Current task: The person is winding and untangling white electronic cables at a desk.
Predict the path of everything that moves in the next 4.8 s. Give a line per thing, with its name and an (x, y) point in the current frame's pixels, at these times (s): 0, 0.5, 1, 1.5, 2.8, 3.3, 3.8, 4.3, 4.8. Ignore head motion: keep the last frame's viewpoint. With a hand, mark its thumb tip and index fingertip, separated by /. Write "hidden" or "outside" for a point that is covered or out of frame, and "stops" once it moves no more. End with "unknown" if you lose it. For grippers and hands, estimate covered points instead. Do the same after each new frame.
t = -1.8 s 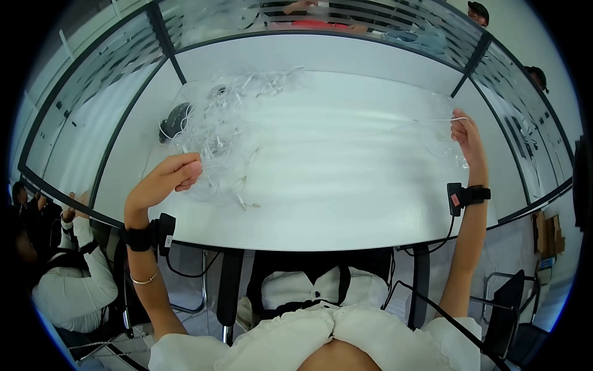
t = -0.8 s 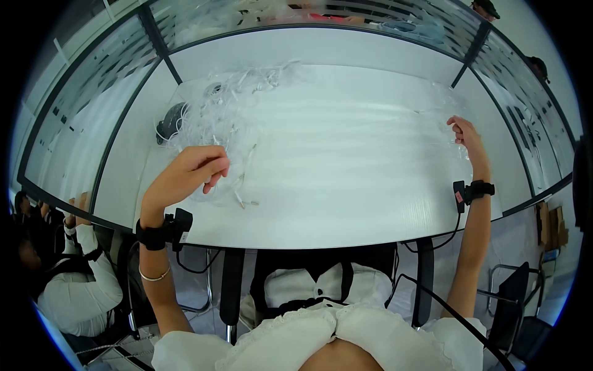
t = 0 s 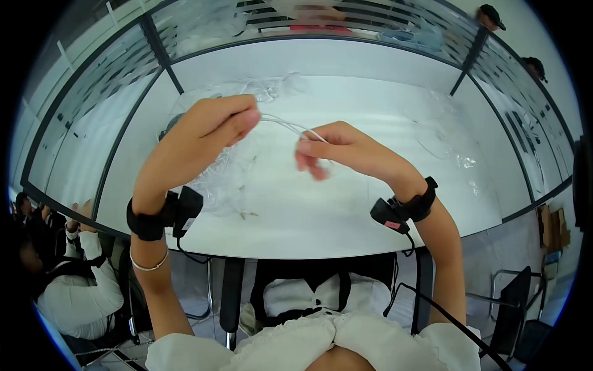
white earphone cable: (285, 123) (306, 136) (288, 109) (369, 27) (353, 74) (347, 77) (353, 77) (337, 90) (287, 79)
left hand: (254, 114)/(233, 128) (216, 192)/(209, 207) (274, 142)/(286, 108) (351, 45)/(351, 66) (370, 96)/(348, 113) (386, 104)/(373, 107) (378, 93)/(362, 109) (358, 63)/(337, 88) (264, 19)/(264, 53)
right hand: (302, 147)/(309, 162) (368, 101)/(378, 133) (317, 66)/(317, 112) (399, 22)/(392, 43) (384, 38)/(383, 67) (351, 38)/(354, 67) (365, 35)/(358, 61) (363, 57)/(365, 22) (289, 83)/(287, 120)

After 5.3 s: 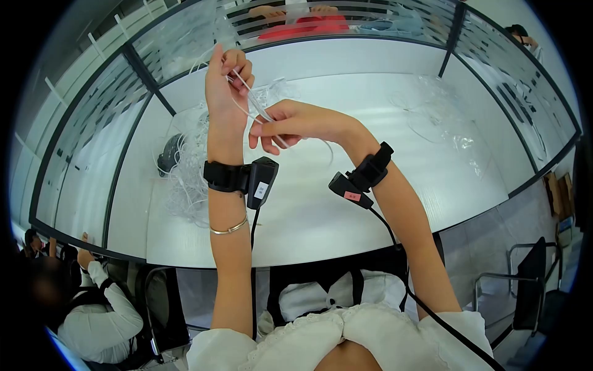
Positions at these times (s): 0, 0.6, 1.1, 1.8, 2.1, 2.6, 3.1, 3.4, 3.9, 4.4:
white earphone cable: (252, 100) (261, 96) (280, 114) (293, 103) (282, 136) (303, 170) (325, 147) (336, 165) (304, 110) (286, 124)
left hand: (218, 44)/(223, 72) (215, 48)/(219, 71) (224, 51)/(222, 72) (213, 62)/(212, 87) (197, 112)/(198, 140) (191, 176)/(200, 163) (288, 169)/(278, 200) (299, 191)/(278, 216) (269, 132)/(265, 158) (293, 130)/(300, 146)
right hand: (253, 130)/(262, 149) (278, 115)/(297, 138) (297, 138)/(313, 160) (331, 111)/(345, 134) (326, 131)/(346, 147) (318, 159)/(348, 166) (359, 115)/(390, 131) (374, 131)/(396, 148) (349, 100)/(353, 125) (304, 137)/(312, 143)

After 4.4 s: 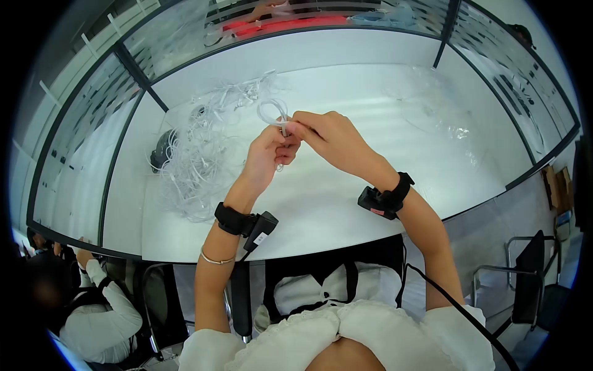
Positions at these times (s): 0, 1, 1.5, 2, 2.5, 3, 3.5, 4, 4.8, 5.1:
white earphone cable: (274, 114) (276, 126) (300, 152) (274, 130) (270, 121) (280, 130) (276, 132) (284, 128) stops
left hand: (282, 120)/(290, 137) (279, 120)/(288, 144) (303, 151)/(309, 149) (281, 129)/(284, 140) (276, 120)/(286, 127) (281, 129)/(287, 145) (272, 121)/(285, 134) (290, 139)/(295, 143) (265, 119)/(281, 130) (269, 115)/(287, 136)
right hand: (293, 127)/(302, 133) (298, 120)/(300, 122) (296, 123)/(300, 117) (295, 132)/(291, 130) (289, 132)/(278, 121) (288, 130)/(283, 125) (286, 132)/(279, 123) (289, 134)/(290, 128) (284, 135)/(285, 129) (290, 128)/(291, 124)

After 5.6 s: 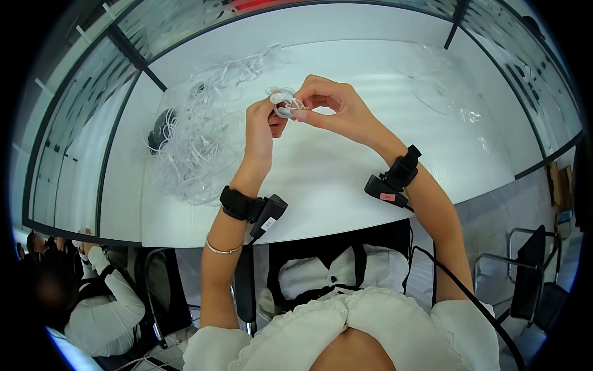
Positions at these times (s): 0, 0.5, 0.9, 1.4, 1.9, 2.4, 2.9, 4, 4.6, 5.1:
white earphone cable: (285, 103) (290, 94) (298, 95) (294, 95) (299, 108) (298, 113) (326, 86) (305, 108) (291, 113) (305, 121)
left hand: (274, 90)/(290, 107) (273, 89)/(280, 98) (284, 92)/(290, 99) (274, 90)/(282, 96) (288, 98)/(284, 104) (283, 96)/(283, 108) (305, 91)/(302, 123) (273, 93)/(309, 91) (284, 89)/(301, 91) (314, 102)/(324, 110)
right hand: (299, 116)/(299, 110) (300, 100)/(306, 98) (298, 107)/(306, 108) (297, 106)/(300, 109) (303, 113)/(313, 119) (301, 107)/(309, 115) (347, 54)/(339, 70) (309, 124)/(284, 95) (318, 143)/(298, 119) (316, 98)/(317, 100)

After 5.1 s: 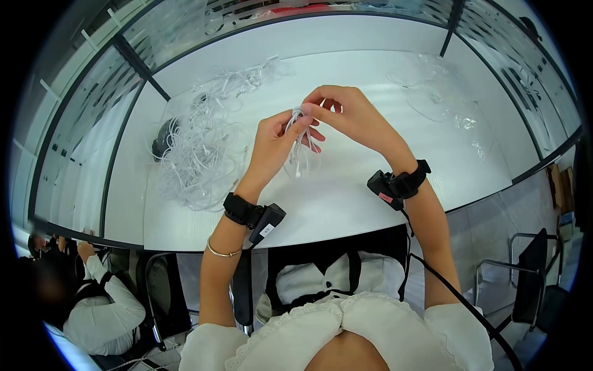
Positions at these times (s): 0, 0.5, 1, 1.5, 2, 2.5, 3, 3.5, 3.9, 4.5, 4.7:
white earphone cable: (300, 132) (298, 117) (231, 39) hidden hidden hidden hidden hidden hidden hidden hidden
tangled bunch of white cables: (198, 162) (198, 162) (198, 162) (198, 162) (198, 162) (194, 160) (218, 160) (208, 172) (240, 164) (227, 105) (224, 120)
left hand: (308, 114)/(318, 121) (302, 112)/(311, 130) (248, 50)/(226, 43) (217, 140)/(212, 109) (190, 144)/(190, 132) (130, 112)/(132, 107) (213, 181)/(197, 131) (190, 148)/(187, 168) outside/(183, 31) (66, 41)/(81, 34) (106, 19)/(123, 21)
right hand: (310, 110)/(311, 112) (309, 96)/(310, 101) (310, 114)/(310, 118) (297, 147)/(297, 146) (235, 152)/(238, 147) (390, 32)/(387, 56) (518, 65)/(507, 62) (520, 49)/(503, 40) (287, 75)/(278, 83) (296, 60)/(310, 64) (298, 55)/(298, 58)

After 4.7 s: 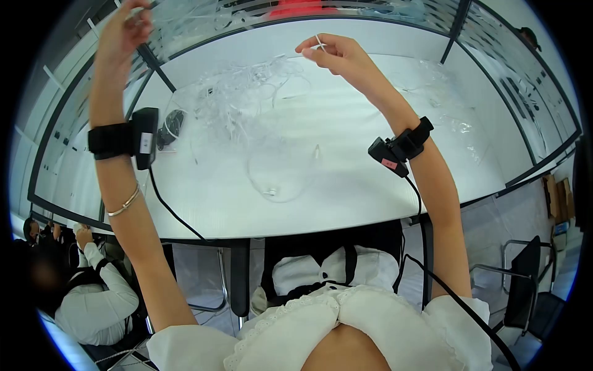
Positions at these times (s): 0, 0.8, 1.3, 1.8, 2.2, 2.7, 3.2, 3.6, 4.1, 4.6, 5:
tangled bunch of white cables: (236, 107) (286, 126) (279, 110) (300, 133) (301, 125) (312, 136) (314, 127) (314, 136) (309, 139) (309, 146) (301, 151)
left hand: (127, 5)/(143, 9) (274, 108)/(276, 99) (243, 79)/(246, 82) (303, 119)/(298, 111) (293, 113)/(289, 104) (304, 129)/(295, 124) (299, 114)/(293, 110) (300, 128)/(296, 109) (292, 117)/(284, 109) (289, 137)/(294, 113) (292, 129)/(288, 115)
right hand: (306, 54)/(305, 57) (321, 49)/(307, 70) (346, 46)/(330, 66) (320, 41)/(307, 59) (342, 35)/(325, 51) (344, 54)/(329, 70) (364, 54)/(349, 68) (353, 63)/(339, 79) (333, 77)/(324, 94) (320, 90)/(314, 107) (298, 127)/(300, 132)

